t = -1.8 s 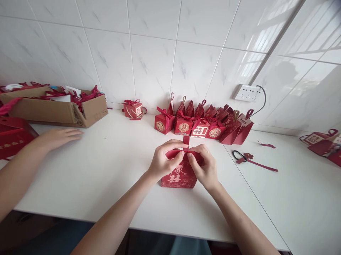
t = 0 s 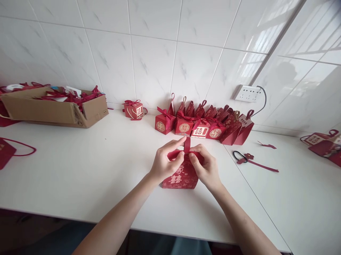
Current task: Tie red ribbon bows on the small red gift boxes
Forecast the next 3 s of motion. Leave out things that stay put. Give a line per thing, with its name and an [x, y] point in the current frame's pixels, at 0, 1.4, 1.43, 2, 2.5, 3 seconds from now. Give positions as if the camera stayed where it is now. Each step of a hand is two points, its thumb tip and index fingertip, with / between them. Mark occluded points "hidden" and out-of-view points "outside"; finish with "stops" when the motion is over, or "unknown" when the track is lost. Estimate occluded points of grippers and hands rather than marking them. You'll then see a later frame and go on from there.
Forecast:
red tapered gift box with ribbon loop: [180, 171] [181, 172] [181, 172] [181, 172] [183, 171] [153, 230]
left hand: [183, 152]/[189, 137] [183, 152]/[189, 138] [184, 152]/[190, 138] [183, 151]/[188, 137] [171, 192]/[164, 159] outside/[112, 204]
right hand: [191, 153]/[188, 155] [191, 154]/[187, 153] [191, 155]/[187, 153] [190, 151]/[189, 156] [198, 170]/[197, 160] [180, 211]/[171, 202]

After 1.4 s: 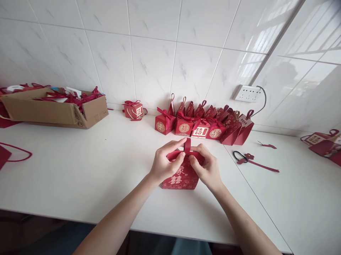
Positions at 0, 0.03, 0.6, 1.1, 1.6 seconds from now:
red tapered gift box with ribbon loop: [181, 172] [181, 172] [181, 172] [183, 171] [152, 231]
left hand: [183, 153]/[189, 139] [183, 153]/[189, 139] [183, 151]/[188, 137] [171, 193]/[164, 159] outside/[111, 204]
right hand: [191, 155]/[187, 154] [191, 155]/[187, 153] [189, 152]/[189, 157] [198, 171]/[197, 161] [179, 211]/[171, 202]

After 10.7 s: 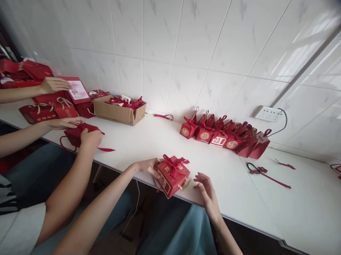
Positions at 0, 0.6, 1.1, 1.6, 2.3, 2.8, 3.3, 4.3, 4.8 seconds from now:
red gift box with satin bow and gold cord handle: [172, 176] [187, 176] [197, 178] [197, 180] [197, 180] [196, 182] stops
left hand: [157, 146]/[156, 144] [179, 170]/[173, 161] [198, 190]/[191, 192] [198, 189]/[198, 200] [178, 168]/[174, 172] [188, 167]/[186, 171] [186, 172]/[185, 172] [195, 175]/[195, 176] [195, 176]/[193, 177]
right hand: [199, 182]/[197, 175] [208, 178]/[203, 168] [216, 187]/[211, 203] [210, 187]/[211, 204] [221, 181]/[217, 185] [207, 169]/[211, 183] [213, 184]/[212, 178] [191, 197]/[187, 189] [181, 199]/[178, 194]

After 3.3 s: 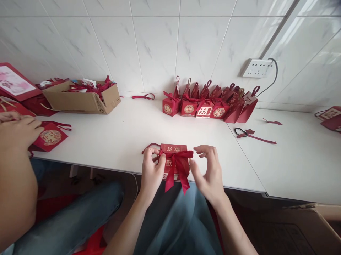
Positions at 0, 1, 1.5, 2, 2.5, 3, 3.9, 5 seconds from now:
left hand: [163, 154]/[161, 154] [172, 154]/[174, 155] [173, 155]/[171, 157] [161, 148]/[163, 148] [170, 161]/[163, 144] [160, 167]/[154, 161] [163, 146]/[157, 156] [157, 165]/[155, 169]
right hand: [190, 161]/[188, 154] [164, 180]/[159, 174] [156, 184]/[150, 180] [174, 227]/[168, 234] [190, 177]/[188, 195] [182, 179]/[187, 192] [183, 151]/[188, 165] [171, 182]/[187, 144]

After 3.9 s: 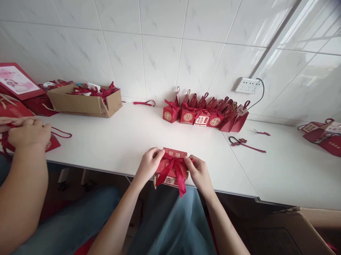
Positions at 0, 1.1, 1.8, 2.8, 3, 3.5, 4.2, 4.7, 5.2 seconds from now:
red gift box with satin bow and gold cord handle: [172, 168] [171, 169] [170, 176] [193, 178] [194, 179] [195, 173] [216, 168] [202, 176] [188, 185]
left hand: [165, 150]/[159, 160] [161, 167]/[160, 171] [165, 180]/[164, 183] [200, 199]/[203, 202] [201, 202]/[202, 204] [166, 166]/[165, 169] [169, 156]/[170, 154] [193, 167]/[193, 163] [185, 203]/[190, 209]
right hand: [184, 156]/[189, 169] [172, 185]/[188, 149] [172, 194]/[193, 154] [193, 202]/[224, 162] [193, 204]/[226, 164] [200, 194]/[220, 159] [217, 183]/[233, 164] [198, 193]/[213, 166] [187, 203]/[204, 172]

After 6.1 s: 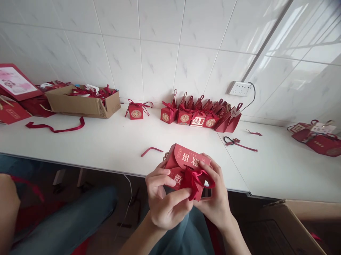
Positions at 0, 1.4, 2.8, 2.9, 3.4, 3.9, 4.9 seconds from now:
red gift box with satin bow and gold cord handle: [185, 171] [208, 180] [223, 183] [222, 182] [201, 181] [179, 181] [187, 177]
left hand: [187, 190]/[190, 192] [208, 198]/[209, 205] [224, 202]/[221, 208] [221, 199]/[219, 205] [198, 202]/[196, 206] [173, 201]/[170, 207] [184, 189]/[185, 197]
right hand: [185, 190]/[200, 161] [205, 198]/[225, 172] [217, 201]/[241, 178] [217, 201]/[240, 177] [198, 200]/[217, 176] [182, 202]/[195, 175] [189, 196]/[214, 164]

